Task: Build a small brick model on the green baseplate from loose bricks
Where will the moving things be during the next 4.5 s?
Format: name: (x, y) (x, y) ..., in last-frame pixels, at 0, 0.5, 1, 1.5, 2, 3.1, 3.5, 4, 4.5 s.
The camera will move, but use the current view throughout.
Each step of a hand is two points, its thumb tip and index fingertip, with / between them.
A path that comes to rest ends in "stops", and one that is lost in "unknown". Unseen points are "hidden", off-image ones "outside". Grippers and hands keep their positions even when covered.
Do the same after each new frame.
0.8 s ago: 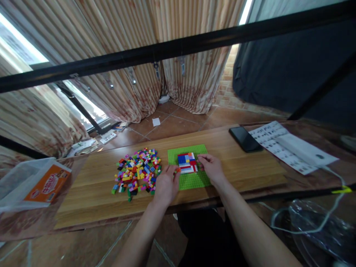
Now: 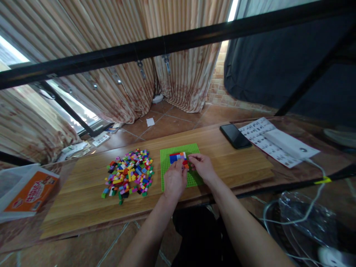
left hand: (185, 169)/(185, 160) (184, 170)/(183, 159) (185, 170)/(183, 159) (183, 168)/(181, 158) (182, 169)/(181, 159) (172, 191)/(170, 177) (136, 196)/(139, 189) (138, 199)/(139, 193) (142, 198)/(145, 195)
right hand: (188, 158)/(187, 158) (186, 165)/(188, 161) (186, 165)/(188, 160) (185, 165)/(187, 161) (184, 165)/(187, 161) (190, 158)/(189, 160) (191, 159)/(190, 160) unknown

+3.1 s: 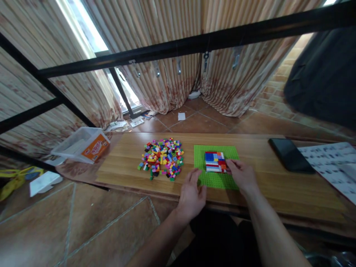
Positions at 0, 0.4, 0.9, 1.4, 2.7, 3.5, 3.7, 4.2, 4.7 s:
small green brick: (172, 179) (172, 179) (172, 179) (172, 178) (219, 162) (216, 167) (217, 169) (220, 168) (219, 164)
left hand: (201, 185)/(202, 171) (166, 176)/(169, 171) (167, 179)/(169, 175) (171, 180)/(173, 179) (223, 164)/(219, 161) (216, 174)/(221, 167) (219, 177)/(222, 167) (222, 178)/(222, 166) (223, 180)/(222, 166)

